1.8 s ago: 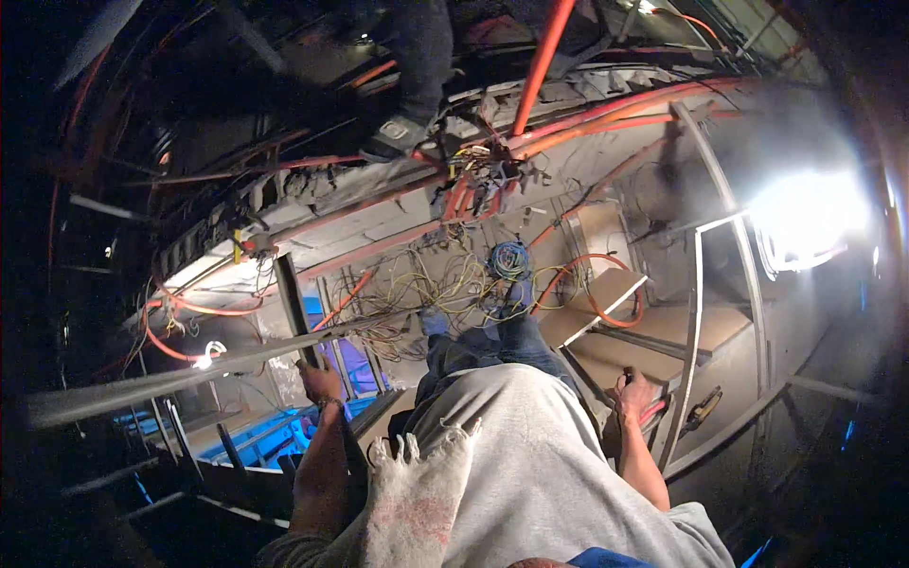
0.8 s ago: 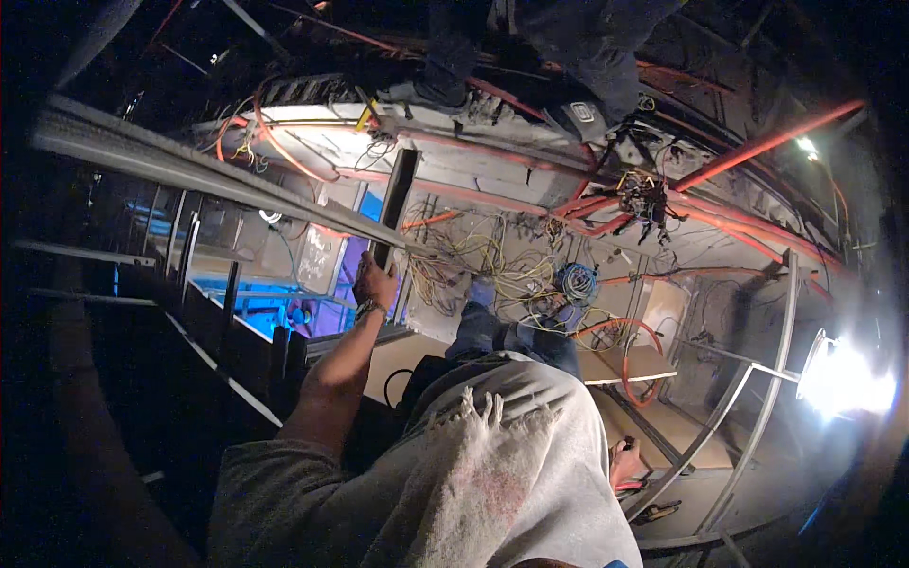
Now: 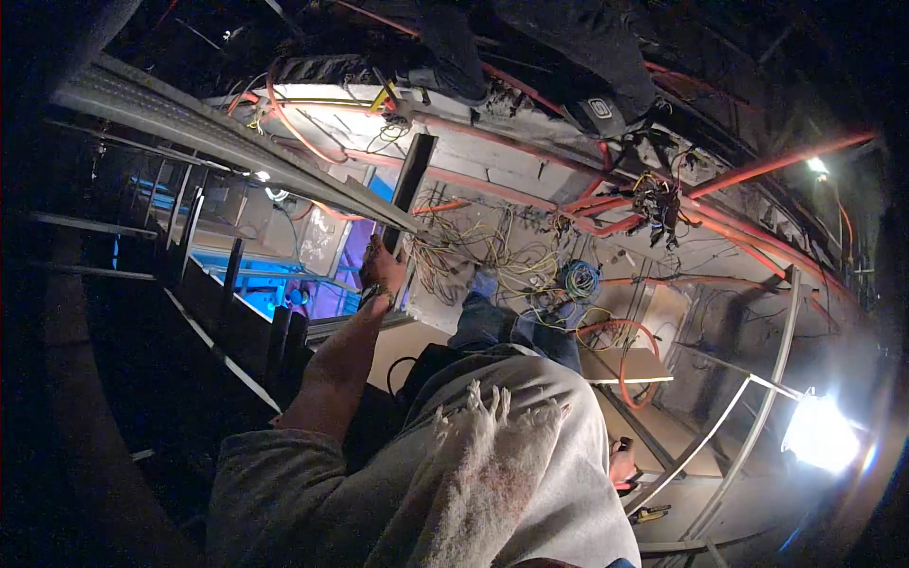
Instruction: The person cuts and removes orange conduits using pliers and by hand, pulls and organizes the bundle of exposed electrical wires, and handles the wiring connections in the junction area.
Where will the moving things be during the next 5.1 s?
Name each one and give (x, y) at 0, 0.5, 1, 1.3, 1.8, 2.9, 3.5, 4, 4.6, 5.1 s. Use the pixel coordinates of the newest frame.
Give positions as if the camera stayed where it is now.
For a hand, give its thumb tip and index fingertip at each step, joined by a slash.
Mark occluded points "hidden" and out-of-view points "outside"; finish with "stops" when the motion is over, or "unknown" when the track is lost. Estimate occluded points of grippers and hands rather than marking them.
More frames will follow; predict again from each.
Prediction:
left hand: (403, 250)/(377, 237) (401, 249)/(376, 237) (401, 251)/(374, 238) (404, 247)/(380, 237) (403, 246)/(380, 239) (391, 248)/(363, 237) (392, 245)/(366, 232) (392, 240)/(362, 225) (382, 241)/(356, 226) (396, 248)/(373, 242)

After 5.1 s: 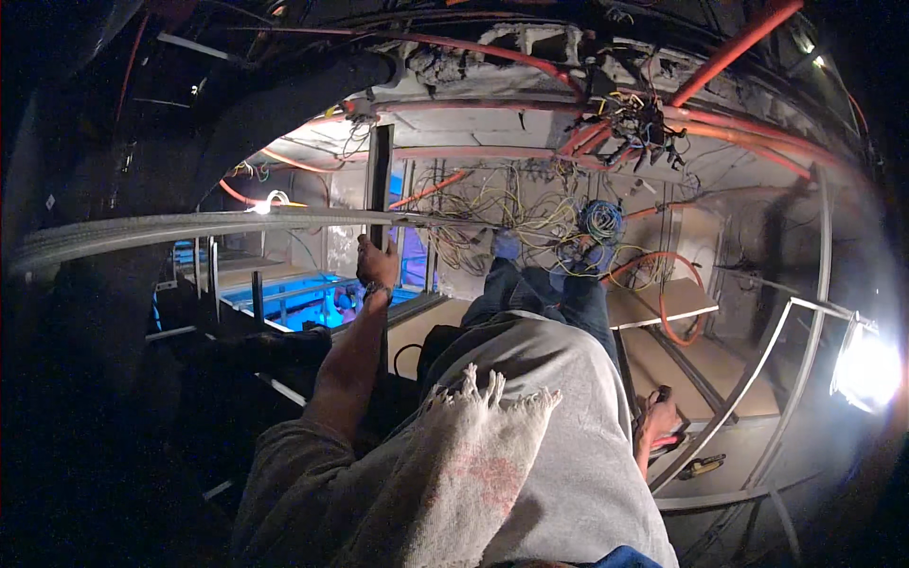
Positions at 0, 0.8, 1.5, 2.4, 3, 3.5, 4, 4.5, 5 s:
left hand: (391, 239)/(369, 240) (390, 240)/(368, 240) (391, 240)/(368, 241) (394, 247)/(361, 234) (426, 214)/(423, 204) (440, 185)/(436, 195) (452, 195)/(447, 202) (455, 182)/(450, 197) (448, 179)/(449, 193)

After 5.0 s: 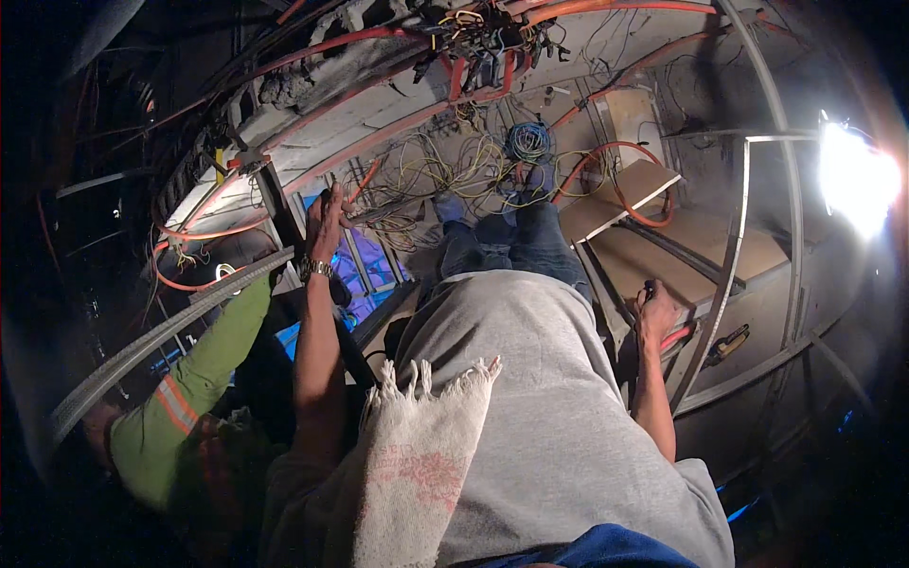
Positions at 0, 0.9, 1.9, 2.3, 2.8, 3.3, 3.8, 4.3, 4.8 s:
left hand: (334, 186)/(347, 196) (340, 186)/(348, 196) (330, 288)/(307, 278) stops

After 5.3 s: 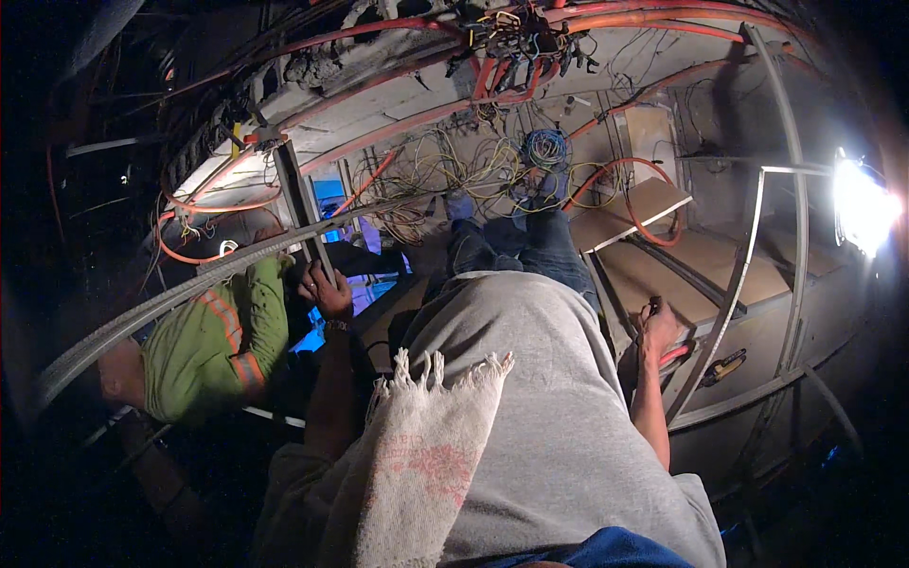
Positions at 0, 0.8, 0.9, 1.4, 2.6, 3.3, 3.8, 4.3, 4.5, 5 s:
left hand: (336, 272)/(317, 260) (335, 273)/(316, 261) (334, 273)/(315, 261) (335, 274)/(317, 261) (330, 275)/(309, 263) (333, 270)/(310, 260) (336, 269)/(311, 260) (332, 263)/(304, 254) (333, 270)/(307, 260) (388, 219)/(373, 204)

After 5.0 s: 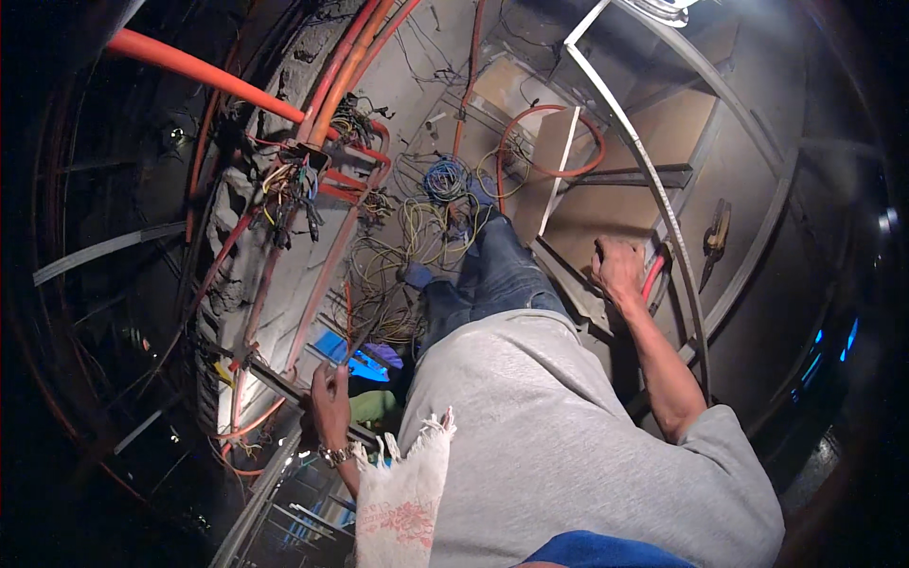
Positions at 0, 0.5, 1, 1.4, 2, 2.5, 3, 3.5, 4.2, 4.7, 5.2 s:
left hand: (343, 370)/(330, 364) (439, 359)/(431, 320) (551, 410)/(557, 361) (549, 436)/(544, 412) (470, 291)/(465, 237) (349, 111)/(346, 100) (360, 63)/(334, 49) (361, 64)/(340, 36) (365, 65)/(344, 41) stops

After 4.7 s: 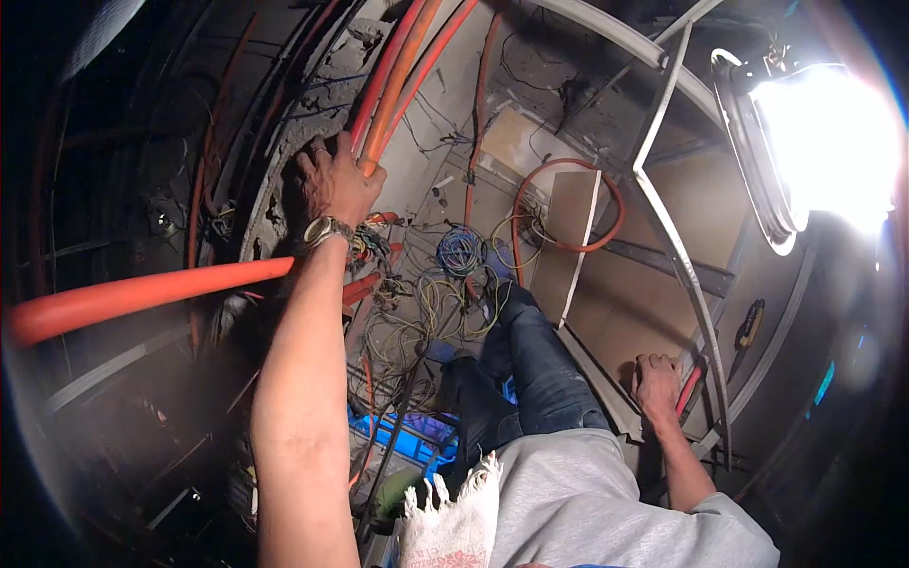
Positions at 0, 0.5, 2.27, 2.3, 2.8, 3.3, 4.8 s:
left hand: (373, 171)/(340, 138) (371, 175)/(341, 140) (369, 173)/(334, 136) (368, 174)/(334, 136) (368, 167)/(335, 139) (369, 172)/(335, 143) (351, 167)/(319, 147)

